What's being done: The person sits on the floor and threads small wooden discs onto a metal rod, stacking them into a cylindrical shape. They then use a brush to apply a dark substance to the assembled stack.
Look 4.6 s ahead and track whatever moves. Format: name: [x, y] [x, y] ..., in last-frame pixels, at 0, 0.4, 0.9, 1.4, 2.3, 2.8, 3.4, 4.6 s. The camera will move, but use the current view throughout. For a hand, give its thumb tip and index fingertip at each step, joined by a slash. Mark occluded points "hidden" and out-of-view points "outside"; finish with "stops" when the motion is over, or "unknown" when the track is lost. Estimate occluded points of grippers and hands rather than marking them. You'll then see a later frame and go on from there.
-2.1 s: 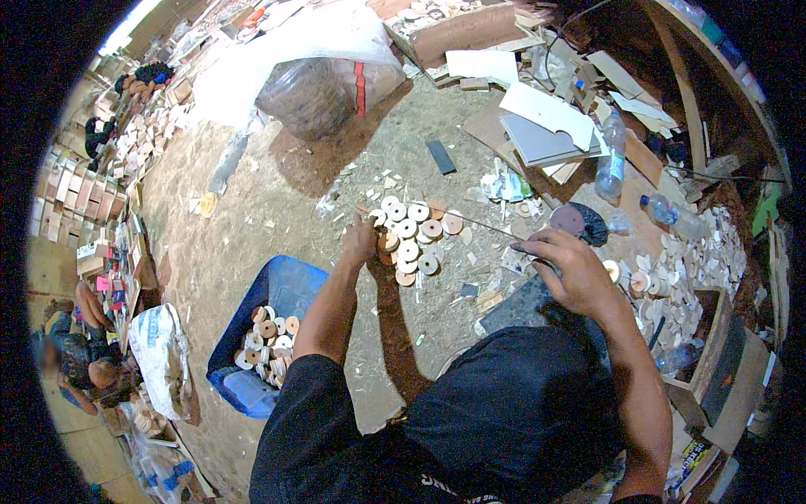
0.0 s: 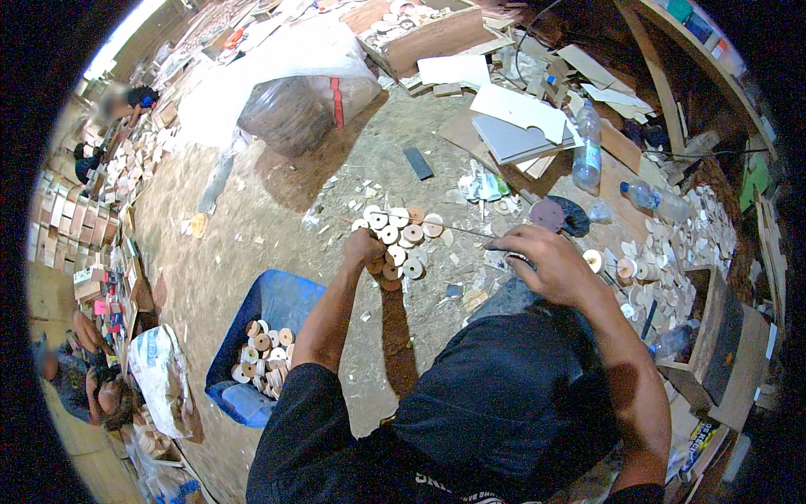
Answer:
long thin metal rod: [489, 237] [487, 237] [488, 236] [507, 223] [478, 242] [475, 235] [488, 222] [522, 199]
stack of wooden discs: hidden hidden [374, 242] [355, 232] [361, 227] [379, 228] [417, 223] [627, 266]
left hand: [383, 243]/[372, 244] [383, 242]/[374, 239] [382, 241]/[371, 238] [369, 229]/[366, 223] [369, 232]/[373, 204] [381, 215]/[394, 208] [356, 205]/[398, 171] [379, 262]/[374, 252]
right hand: [518, 264]/[502, 246] [518, 265]/[500, 248] [522, 267]/[502, 246] [519, 238]/[514, 213] [508, 265]/[485, 248] [498, 256]/[483, 240] [491, 240]/[490, 233] [535, 227]/[534, 204]

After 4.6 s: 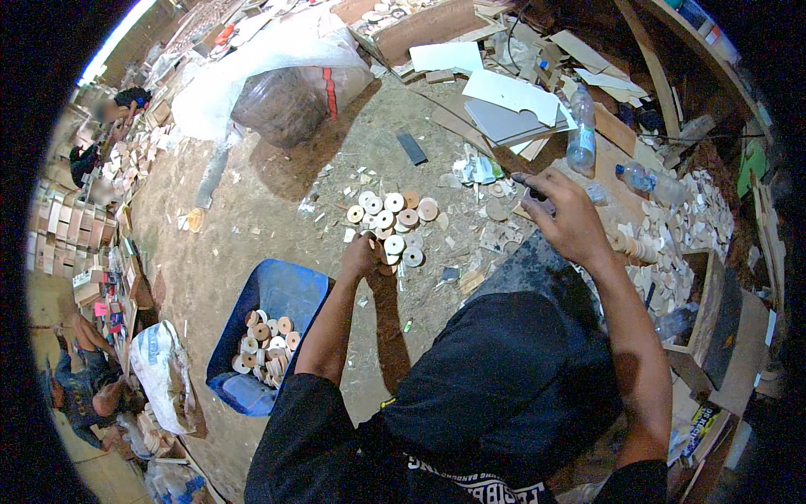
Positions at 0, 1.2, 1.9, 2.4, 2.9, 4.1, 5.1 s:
long thin metal rod: [514, 178] [516, 184] [523, 190] [526, 189] [524, 188] [527, 183] [482, 228]
stack of wooden discs: [622, 243] [637, 254] [642, 259] [645, 261] [645, 260] [650, 259] [647, 272]
stack of wooden discs: hidden hidden [408, 247] [407, 234] [405, 235] [405, 227] [347, 201]
left hand: [375, 248]/[371, 238] [390, 262]/[389, 248] [418, 262]/[417, 248] [421, 243]/[420, 228] [422, 240]/[416, 232] [421, 237]/[415, 229] [327, 202]/[342, 171]
right hand: [529, 205]/[526, 183] [533, 213]/[530, 195] [542, 223]/[538, 205] [545, 225]/[539, 208] [541, 224]/[536, 207] [542, 213]/[541, 195] [485, 244]/[488, 239]

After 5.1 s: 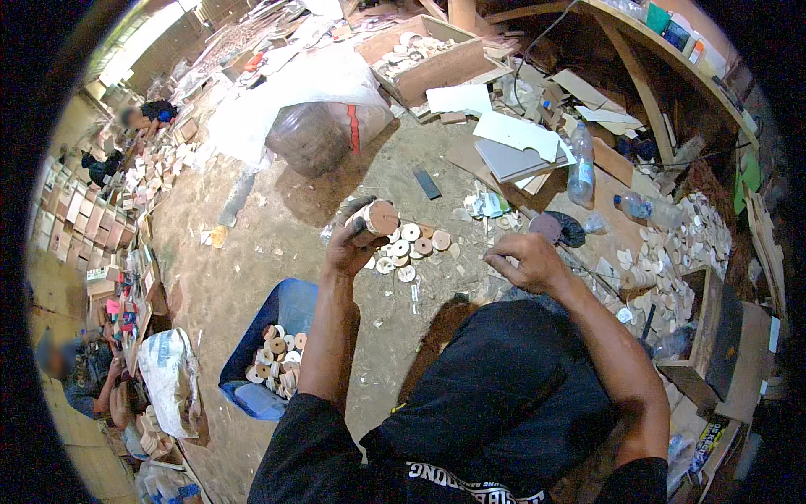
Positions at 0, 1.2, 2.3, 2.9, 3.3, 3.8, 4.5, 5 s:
long thin metal rod: [489, 249] [488, 251] [482, 245] [482, 246] [483, 244] [479, 239] [501, 244] [506, 237]
stack of wooden discs: [373, 223] [374, 211] [389, 223] [396, 221] [389, 214] [389, 211] [386, 215] [393, 210]
left hand: [356, 222]/[369, 197] [381, 213]/[389, 187] [408, 224]/[408, 211] [406, 195]/[411, 200] [409, 204]/[412, 203] [410, 196]/[414, 194] [393, 183]/[405, 191] [386, 179]/[402, 183]
right hand: [492, 263]/[494, 259] [477, 278]/[496, 268] [483, 275]/[503, 270] [488, 269]/[506, 266] [487, 269]/[504, 265] [489, 268]/[508, 265] [500, 260]/[508, 226] [515, 245]/[509, 223]

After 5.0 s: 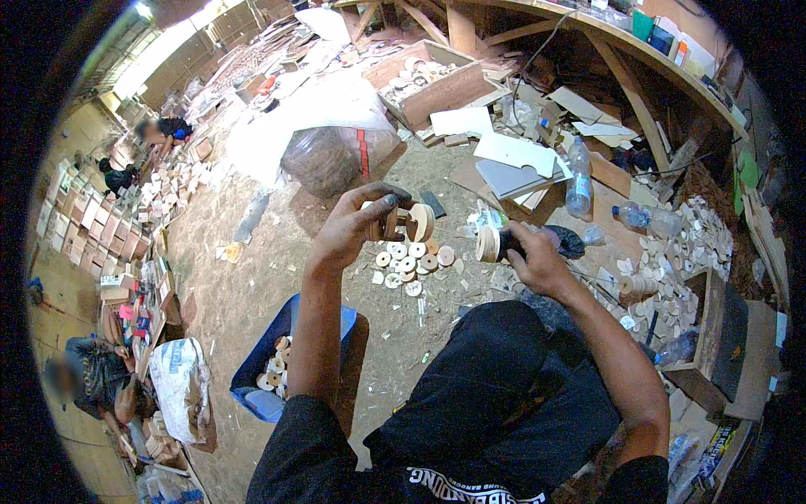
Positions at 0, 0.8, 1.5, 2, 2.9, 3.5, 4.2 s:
long thin metal rod: [501, 247] [502, 248] [500, 250] [500, 249] [508, 242] [510, 226] [560, 188]
stack of wooden discs: [395, 223] [395, 222] [399, 224] [403, 223] [468, 229] [620, 284] hidden
left hand: [389, 195]/[404, 199] [391, 202]/[409, 198] [399, 189]/[414, 193] [398, 182]/[418, 193] [428, 207]/[438, 203] [439, 207]/[448, 198] [413, 274]/[406, 262]
right hand: [510, 254]/[503, 234] [509, 255]/[502, 234] [506, 257]/[501, 239] [509, 258]/[501, 237] [511, 248]/[509, 230] [519, 241]/[517, 228] [556, 198]/[555, 199]

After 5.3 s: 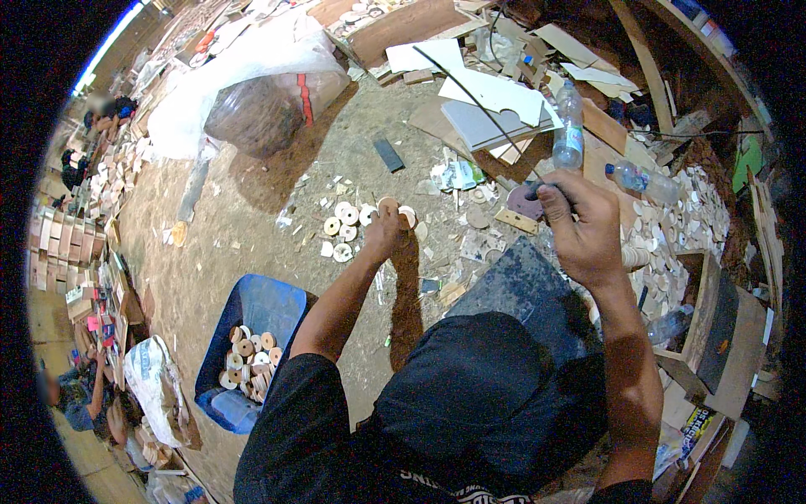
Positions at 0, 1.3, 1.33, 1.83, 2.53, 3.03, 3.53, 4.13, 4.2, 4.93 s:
long thin metal rod: [534, 173] [522, 183] [522, 184] [515, 195] [513, 200] [514, 197] [513, 176] [445, 203] [448, 206] [453, 216]
stack of wooden discs: [398, 217] [403, 197] [402, 195] [386, 194] [386, 192] [386, 193] [385, 194] [314, 175] [311, 179] [324, 186]
left hand: [401, 229]/[394, 211] [414, 210]/[407, 199] [412, 208]/[405, 196] [394, 199]/[389, 188] [391, 197]/[390, 190] [393, 193]/[386, 189] [392, 194]/[382, 186] [302, 194]/[313, 146] [306, 200]/[313, 148] [303, 164]/[333, 161]
right hand: [536, 190]/[538, 191] [528, 203]/[530, 201] [528, 204]/[530, 202] [522, 212]/[524, 208] [513, 215]/[517, 206] [519, 210]/[518, 198] [536, 205]/[523, 180] [473, 229]/[456, 207] [474, 231]/[457, 210] [483, 247]/[459, 222]

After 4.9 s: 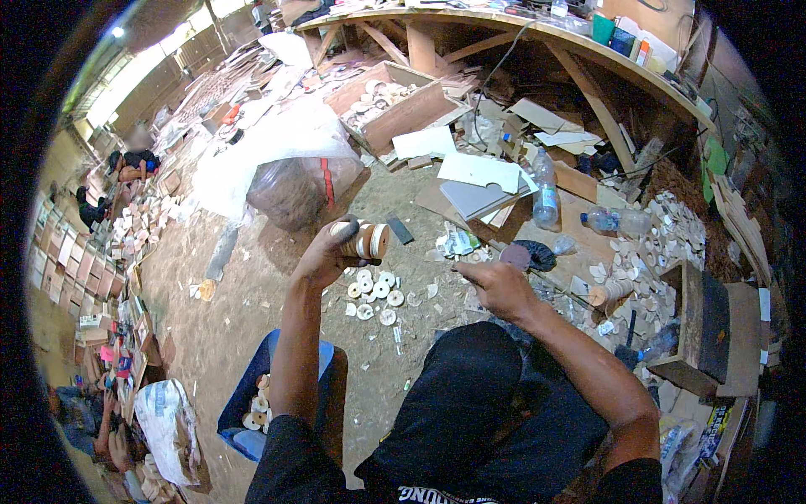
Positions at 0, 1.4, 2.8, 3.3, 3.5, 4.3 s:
long thin metal rod: [455, 263] [466, 252] [470, 250] [470, 254] [473, 256] [483, 258]
stack of wooden discs: [364, 241] [365, 224] [370, 219] [377, 226] [384, 231] [395, 228]
left hand: [352, 222]/[368, 224] [368, 215]/[363, 199] [368, 216]/[371, 201] [383, 211]/[382, 212] [375, 195]/[383, 213] [374, 179]/[381, 205]
right hand: [479, 284]/[459, 267] [485, 272]/[473, 257] [487, 270]/[472, 254] [487, 269]/[471, 255] [486, 273]/[469, 257] [492, 270]/[481, 261]

